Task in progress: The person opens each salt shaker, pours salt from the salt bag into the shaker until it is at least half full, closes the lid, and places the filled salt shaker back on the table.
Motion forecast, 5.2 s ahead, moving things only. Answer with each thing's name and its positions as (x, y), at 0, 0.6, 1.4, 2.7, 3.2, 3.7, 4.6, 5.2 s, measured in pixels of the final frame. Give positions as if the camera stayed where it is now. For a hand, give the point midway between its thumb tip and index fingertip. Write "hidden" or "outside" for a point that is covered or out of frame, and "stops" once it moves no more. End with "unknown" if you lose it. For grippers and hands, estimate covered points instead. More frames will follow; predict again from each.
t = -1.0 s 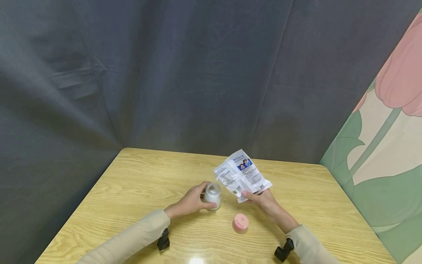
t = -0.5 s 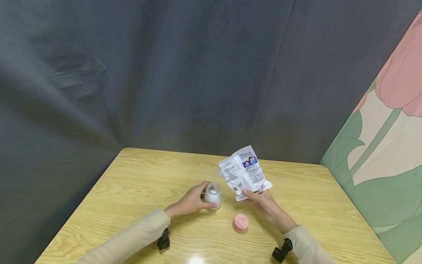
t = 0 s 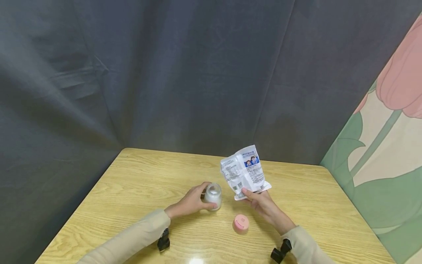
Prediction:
white printed salt bag: (245, 172) (244, 173) (245, 174) (249, 176) (254, 182) (261, 191) (262, 196) (261, 196)
left hand: (222, 196) (224, 186) (240, 182) (241, 180) (245, 183) (253, 191) (254, 194) (252, 197)
right hand: (248, 185) (247, 185) (247, 187) (258, 184) (260, 187) (264, 193) (267, 196) (266, 200)

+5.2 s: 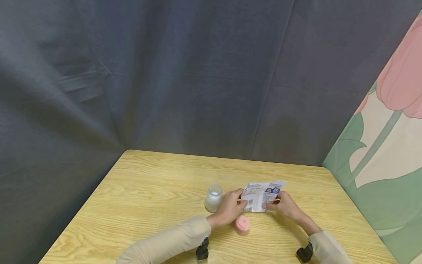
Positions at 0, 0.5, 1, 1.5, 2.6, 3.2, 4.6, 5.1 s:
left hand: (253, 198) (253, 202) (252, 201) (250, 198) (249, 189) (249, 186) (241, 177) (234, 176)
right hand: (268, 201) (268, 202) (268, 203) (269, 204) (272, 196) (285, 193) (267, 205) (254, 211)

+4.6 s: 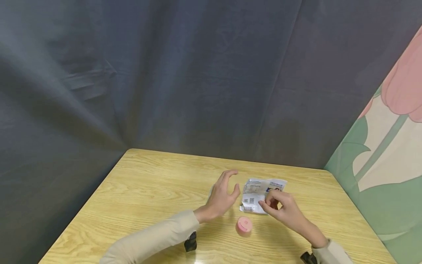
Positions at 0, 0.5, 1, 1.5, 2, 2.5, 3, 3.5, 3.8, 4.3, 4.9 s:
pink salt shaker lid: (244, 226) (244, 226) (244, 226) (244, 226) (244, 226) (244, 225) (243, 221) (242, 213) (240, 206) (234, 198) (225, 189)
left hand: (243, 178) (237, 177) (230, 178) (229, 185) (228, 189) (227, 192) stops
right hand: (270, 207) (257, 213) (252, 217) (249, 221) (245, 228) (245, 227) (247, 220) (243, 211) (242, 206) (236, 197) (230, 188)

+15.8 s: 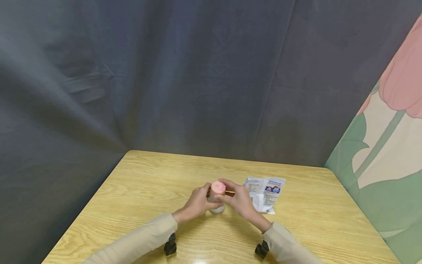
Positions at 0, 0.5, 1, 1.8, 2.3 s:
left hand: (225, 197) (225, 196) (226, 193) (223, 192) (218, 191)
right hand: (221, 188) (221, 188) (225, 189) (233, 191) (241, 196)

